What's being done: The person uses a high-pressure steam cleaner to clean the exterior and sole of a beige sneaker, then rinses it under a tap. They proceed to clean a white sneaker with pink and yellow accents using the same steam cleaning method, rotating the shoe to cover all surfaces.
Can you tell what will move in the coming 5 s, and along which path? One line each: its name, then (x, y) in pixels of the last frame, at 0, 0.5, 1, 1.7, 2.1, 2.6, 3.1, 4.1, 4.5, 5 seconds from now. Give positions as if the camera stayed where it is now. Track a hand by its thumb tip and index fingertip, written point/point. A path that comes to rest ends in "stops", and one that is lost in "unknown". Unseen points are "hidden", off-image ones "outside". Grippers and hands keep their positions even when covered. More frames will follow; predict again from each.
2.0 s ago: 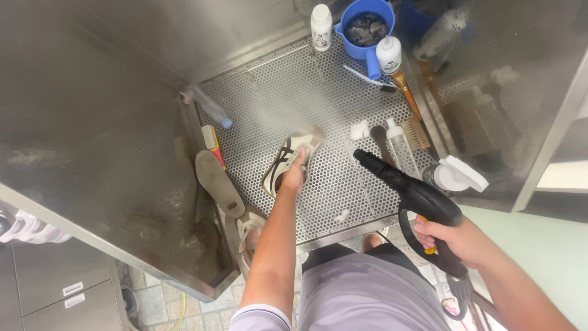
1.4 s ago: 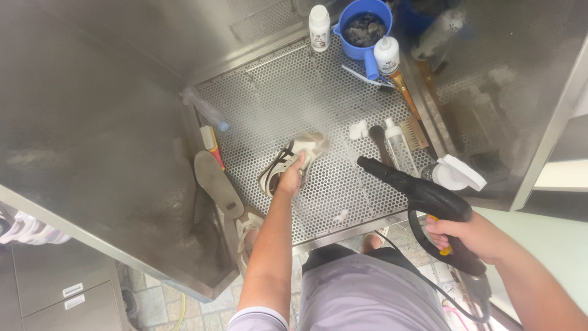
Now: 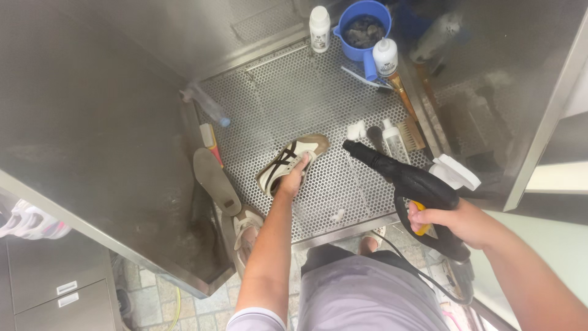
black steam cleaner gun: (418, 187) (416, 216) (412, 205) (402, 195) (407, 197) (417, 207) (418, 210) (409, 218) (408, 217) (412, 211)
beige sneaker with dark stripes: (290, 162) (282, 156) (285, 160) (286, 161) (285, 160) (280, 148) (286, 152) (287, 164) stops
left hand: (306, 156)/(304, 152) (295, 149)/(299, 151) (299, 155)/(297, 154) (298, 157)/(299, 160) (299, 155)/(299, 157) (269, 146)/(275, 136) (278, 152)/(283, 137) (300, 176)/(297, 165) (300, 180)/(300, 171) (293, 181)/(296, 177)
right hand: (416, 216)/(414, 212) (411, 242)/(416, 242) (406, 231)/(416, 236) (395, 219)/(406, 222) (401, 222)/(402, 218) (411, 234)/(411, 229) (413, 238)/(413, 231) (405, 244)/(407, 241) (405, 242)/(412, 243) (406, 236)/(414, 240)

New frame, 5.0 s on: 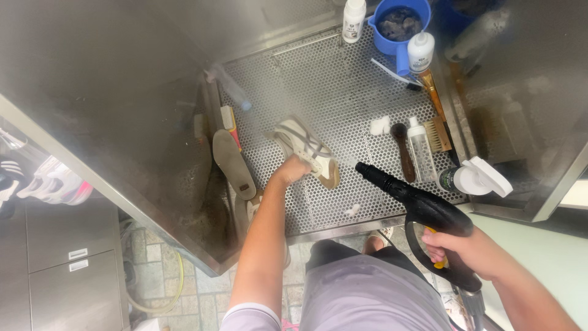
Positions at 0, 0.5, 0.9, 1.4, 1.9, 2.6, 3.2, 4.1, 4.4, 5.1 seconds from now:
black steam cleaner gun: (434, 212) (427, 211) (431, 213) (439, 214) (427, 207) (433, 199) (421, 202) (462, 187) (435, 211) (441, 213)
beige sneaker with dark stripes: (308, 152) (308, 151) (288, 145) (291, 142) (292, 143) (293, 142) (293, 141) (293, 146) (302, 135) (300, 137)
left hand: (310, 168)/(312, 164) (311, 169)/(312, 166) (307, 160)/(290, 155) (298, 133)/(297, 131) (297, 133)/(299, 132) (297, 132)/(299, 130) (297, 132)/(299, 130) (289, 132)/(293, 131) (300, 146)/(299, 123) (300, 149)/(312, 129)
right hand: (424, 237)/(431, 242) (419, 237)/(424, 240) (425, 241)/(421, 237) (436, 238)/(441, 247) (422, 226)/(433, 240) (427, 221)/(436, 231) (415, 226)/(424, 233) (453, 219)/(447, 217) (427, 240)/(425, 233) (434, 239)/(436, 239)

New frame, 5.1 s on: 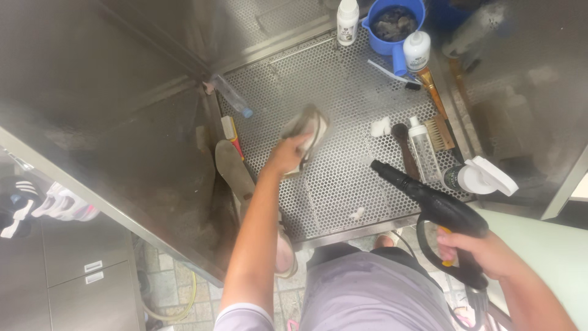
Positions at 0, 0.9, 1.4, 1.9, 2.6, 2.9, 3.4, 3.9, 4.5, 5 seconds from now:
black steam cleaner gun: (447, 211) (456, 197) (438, 213) (444, 211) (401, 212) (385, 190) (376, 184) (380, 184) (377, 178) (377, 177)
beige sneaker with dark stripes: (302, 140) (306, 148) (308, 149) (312, 148) (325, 156) (322, 156) (332, 155) stops
left hand: (302, 151)/(313, 132) (306, 160)/(319, 139) (345, 139)/(335, 133) (348, 139)/(344, 143) (339, 170)/(323, 157) (330, 159)/(325, 152) (346, 160)/(346, 147) (345, 194)/(345, 141) (352, 179)/(333, 141) (352, 180)/(334, 141)
right hand: (441, 238)/(443, 237) (447, 222)/(449, 226) (434, 241)/(432, 237) (438, 235)/(441, 239) (403, 237)/(409, 233) (390, 213)/(394, 218) (381, 202)/(386, 206) (383, 205)/(392, 211) (381, 200)/(385, 203) (377, 198)/(382, 197)

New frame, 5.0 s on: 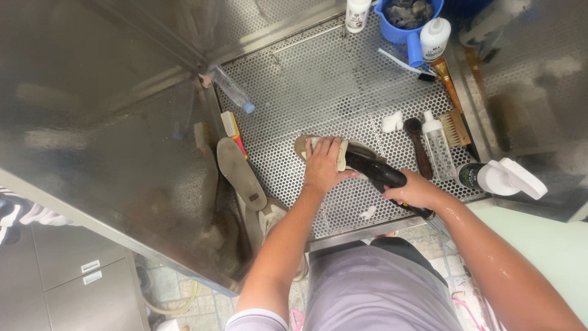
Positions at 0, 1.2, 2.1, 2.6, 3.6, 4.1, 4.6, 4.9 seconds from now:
black steam cleaner gun: (384, 175) (399, 179) (415, 209) (416, 207) (430, 208) (433, 210) (432, 212) (441, 221)
beige sneaker with dark stripes: (335, 154) (307, 134) (314, 124) (314, 118) (308, 117) stops
left hand: (357, 178)/(339, 137) (326, 144)/(282, 130) (318, 124)/(303, 120) (314, 111)/(309, 106) (305, 108)/(307, 110) (302, 105)/(302, 109) (296, 102)/(300, 106) (297, 113)/(302, 108)
right hand: (384, 197)/(390, 196) (395, 205)/(400, 203) (412, 236)/(418, 233) (413, 235)/(419, 234) (423, 236)/(431, 236) (424, 237)/(431, 237) (424, 240)/(429, 240) (433, 250)/(435, 247)

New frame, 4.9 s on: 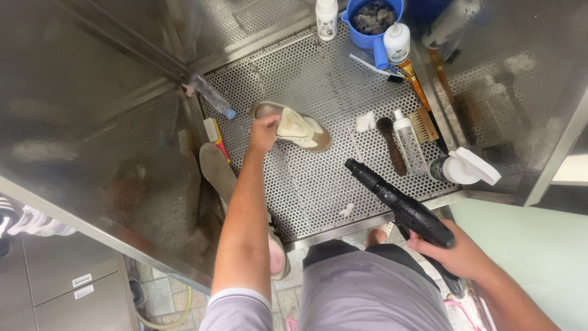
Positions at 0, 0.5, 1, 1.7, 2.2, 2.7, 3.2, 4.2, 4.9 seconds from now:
black steam cleaner gun: (416, 216) (422, 225) (431, 230) (415, 210) (417, 207) (415, 190) (388, 158) (374, 157) (374, 157)
beige sneaker with dark stripes: (291, 126) (292, 125) (291, 126) (302, 127) (296, 116) (288, 138) (296, 185) (288, 209) (300, 221)
beige sneaker with dark stripes: (277, 248) (277, 248) (277, 248) (277, 248) (277, 248) (277, 248) (277, 248) (301, 216) (291, 247)
left hand: (280, 121)/(285, 116) (277, 123)/(284, 116) (277, 126)/(282, 117) (299, 131)/(296, 119) (273, 129)/(285, 118) (273, 152)/(278, 143) (320, 191)/(307, 184) (313, 241)/(306, 226) (295, 255)/(282, 243)
right hand: (410, 244)/(413, 242) (416, 253)/(423, 251) (425, 260)/(432, 257) (411, 238)/(415, 234) (413, 234)/(418, 232) (410, 214)/(417, 206) (388, 172)/(402, 152) (318, 257)/(302, 250) (315, 269)/(315, 238)

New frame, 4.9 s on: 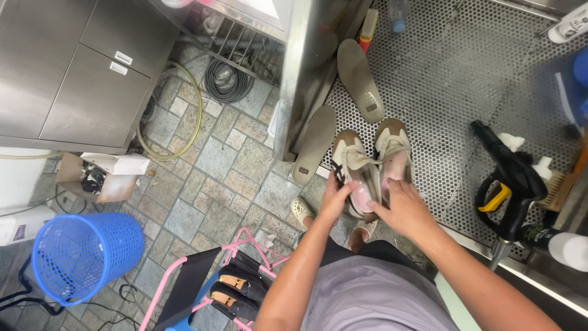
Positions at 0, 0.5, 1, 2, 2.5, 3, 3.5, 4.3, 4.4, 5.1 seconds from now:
beige sneaker with dark stripes: (394, 161) (381, 196) (258, 169) outside outside outside outside outside outside outside
beige sneaker with dark stripes: (356, 175) (354, 237) (232, 193) (97, 19) outside outside outside outside outside outside
left hand: (355, 183)/(344, 165) (291, 225)/(309, 220) (219, 195)/(223, 196) (103, 70)/(114, 68) outside (44, 3)/(31, 4) outside outside outside outside
right hand: (372, 205)/(389, 184) (375, 233)/(379, 232) (251, 191)/(258, 192) (116, 40)/(121, 35) outside outside outside outside outside outside

